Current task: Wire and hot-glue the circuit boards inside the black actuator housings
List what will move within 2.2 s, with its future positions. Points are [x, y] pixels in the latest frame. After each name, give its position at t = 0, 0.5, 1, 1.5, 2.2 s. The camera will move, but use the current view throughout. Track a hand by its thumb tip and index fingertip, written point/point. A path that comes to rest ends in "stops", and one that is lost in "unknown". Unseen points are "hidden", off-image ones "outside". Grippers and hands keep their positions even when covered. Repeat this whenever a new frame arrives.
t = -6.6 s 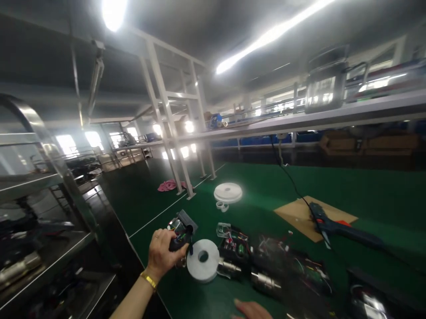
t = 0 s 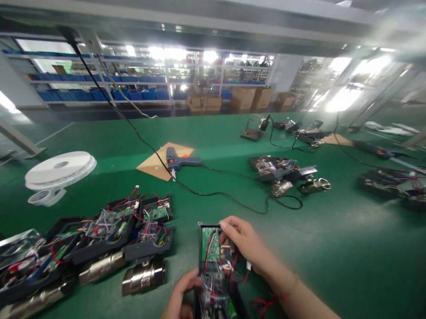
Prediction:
black actuator housing with circuit board and metal valve: [216, 275] [219, 275] [212, 267] [214, 267] [218, 266]
small blue battery: hidden hidden hidden [226, 227] [246, 243]
right hand: [218, 220]/[220, 232] [202, 226]/[200, 218] [189, 225]/[184, 212] [239, 242]/[225, 218] [245, 250]/[236, 241]

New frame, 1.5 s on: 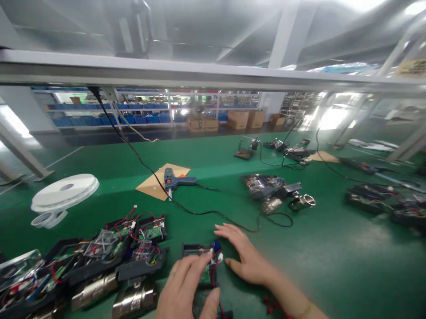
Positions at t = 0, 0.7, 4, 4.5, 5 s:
black actuator housing with circuit board and metal valve: [204, 288] [205, 280] [208, 270] stops
white tape roll: hidden hidden outside [101, 318] [184, 235]
small blue battery: [217, 245] [233, 260] [223, 250] [227, 246] [234, 247]
right hand: [230, 261]/[216, 236] [230, 265]/[225, 259] [224, 252]/[219, 253] [221, 269]/[225, 255] [231, 250]/[228, 248]

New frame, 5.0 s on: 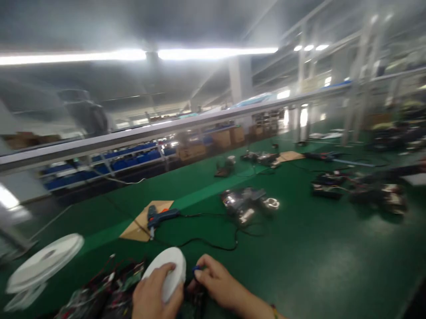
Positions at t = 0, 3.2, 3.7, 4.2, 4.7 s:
black actuator housing with circuit board and metal valve: [195, 300] outside outside outside outside
white tape roll: [164, 275] outside stops
small blue battery: [198, 269] [181, 280] [184, 299] [187, 316] [188, 309]
left hand: [169, 283]/[172, 270] outside/[184, 314] outside/[177, 312] outside/[175, 303] outside
right hand: [190, 273]/[195, 273] [181, 278]/[181, 282] [181, 294]/[182, 307] [192, 306]/outside [193, 305]/[186, 307]

